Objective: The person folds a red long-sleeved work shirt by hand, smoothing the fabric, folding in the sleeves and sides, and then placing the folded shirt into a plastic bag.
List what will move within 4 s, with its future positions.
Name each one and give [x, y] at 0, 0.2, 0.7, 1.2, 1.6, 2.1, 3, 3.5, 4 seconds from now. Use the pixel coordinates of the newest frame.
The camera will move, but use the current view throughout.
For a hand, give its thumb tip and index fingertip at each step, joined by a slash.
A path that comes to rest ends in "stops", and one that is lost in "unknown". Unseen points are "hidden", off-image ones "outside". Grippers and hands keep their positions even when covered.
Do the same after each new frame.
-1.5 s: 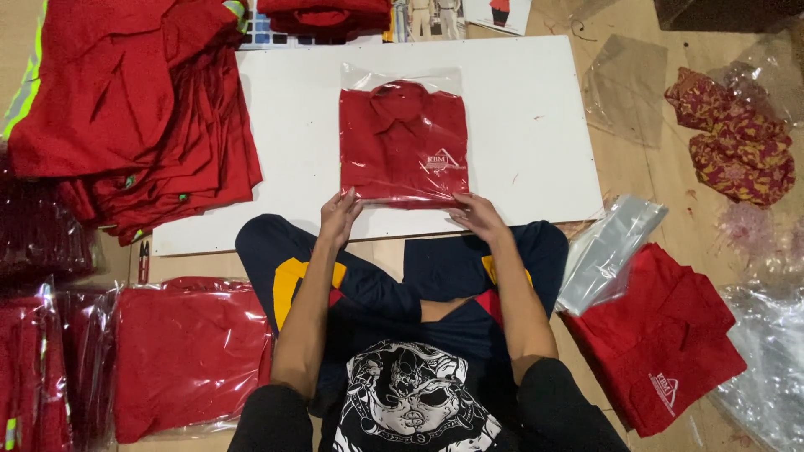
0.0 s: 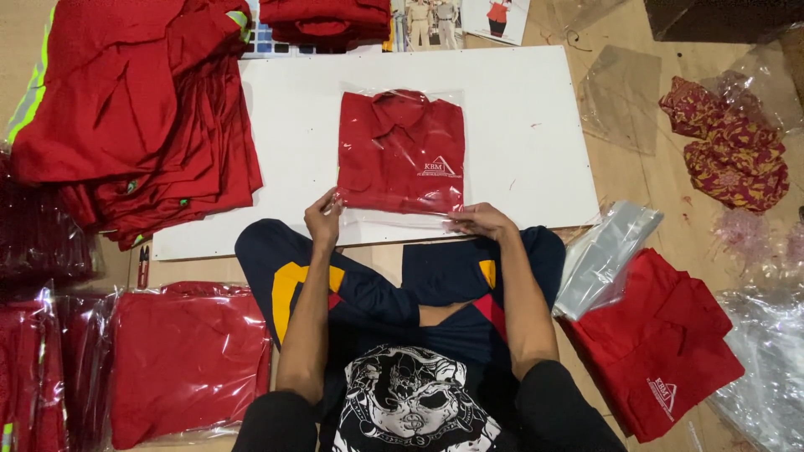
folded red work shirt in clear plastic bag: [402, 153] [401, 148] [406, 144] [408, 147] [397, 173] [389, 205] [393, 197] [399, 198] [401, 194]
left hand: [341, 202]/[327, 186] [351, 206]/[335, 185] [397, 213]/[387, 186] [445, 206]/[453, 191] [461, 209]/[471, 200] [453, 159]/[457, 145] [395, 140]/[396, 133] [343, 166]/[337, 162] [360, 149]/[347, 143]
right hand: [444, 214]/[448, 215] [463, 196]/[466, 196] [473, 192]/[470, 197] [454, 195]/[455, 194] [459, 193]/[465, 186] [441, 188]/[452, 177] [456, 187]/[469, 177] [449, 197]/[451, 183] [441, 207]/[452, 197]

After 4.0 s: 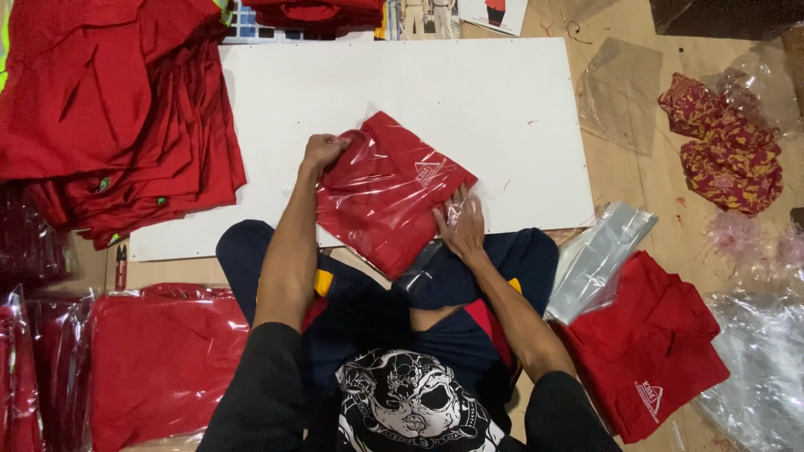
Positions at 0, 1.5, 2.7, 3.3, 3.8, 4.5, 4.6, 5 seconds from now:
folded red work shirt in clear plastic bag: [392, 195] [373, 171] [393, 185] [397, 179] stops
left hand: [349, 146]/[336, 139] [431, 237]/[445, 194] [402, 193]/[399, 179] [368, 181]/[350, 162] [370, 179]/[352, 159] [371, 181]/[353, 160] [371, 182]/[353, 160] [373, 176]/[354, 151]
right hand: [433, 210]/[444, 199] [423, 227]/[425, 206] [394, 156]/[416, 137] [411, 152]/[421, 125] [405, 151]/[422, 124] [405, 148]/[425, 122] [405, 149]/[425, 121] [377, 193]/[389, 159]

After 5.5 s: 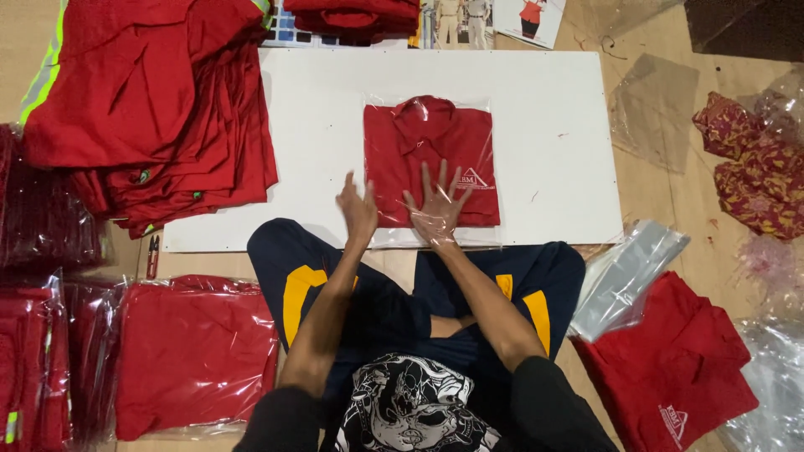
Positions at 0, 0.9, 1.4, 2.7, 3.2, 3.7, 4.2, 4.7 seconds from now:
folded red work shirt in clear plastic bag: [430, 164] [438, 168] [440, 169] [441, 159] [443, 157] [456, 184] [440, 144] [390, 169]
left hand: [375, 185]/[357, 170] [383, 205]/[372, 198] [382, 206]/[372, 195] [380, 209]/[391, 200] [386, 214]/[391, 190] [359, 101]/[372, 102] [335, 92]/[351, 80] [479, 102]/[484, 57]
right hand: [402, 193]/[421, 164] [406, 206]/[433, 178] [414, 213]/[436, 183] [499, 223]/[502, 191] [505, 195]/[514, 175] [582, 119]/[564, 117] [552, 132]/[532, 129] [471, 212]/[467, 207]

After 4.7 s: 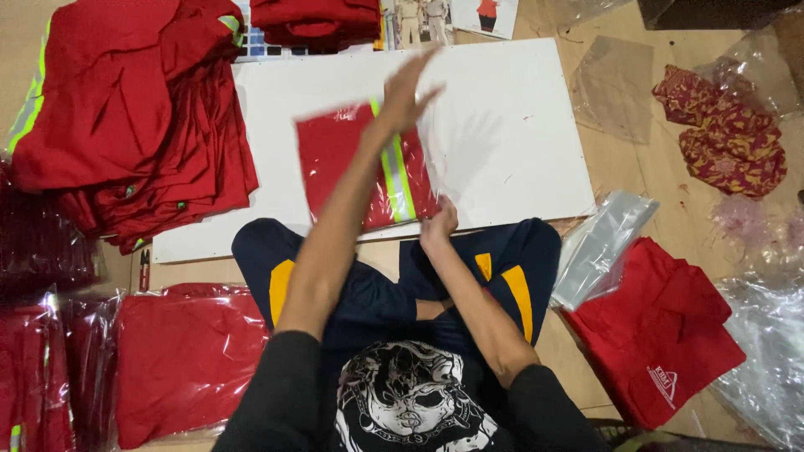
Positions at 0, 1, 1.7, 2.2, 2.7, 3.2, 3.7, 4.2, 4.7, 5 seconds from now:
folded red work shirt in clear plastic bag: [367, 167] [379, 146] [394, 177] [393, 176] [396, 177] [394, 166] [393, 163] stops
left hand: [437, 91]/[435, 49] [365, 179]/[358, 157] [396, 161]/[392, 135] [394, 163]/[394, 139] [395, 161]/[388, 136] [379, 155]/[377, 127] [380, 184]/[367, 162] [373, 155]/[362, 139] [345, 213]/[333, 190] [336, 214]/[326, 198]
right hand: [448, 200]/[444, 197] [396, 196]/[397, 184] [400, 163]/[408, 139] [400, 163]/[405, 140] [400, 157]/[411, 126] [407, 163]/[413, 138] [400, 189]/[407, 165] [401, 172]/[410, 151] [374, 234]/[374, 229] [343, 238]/[342, 234]

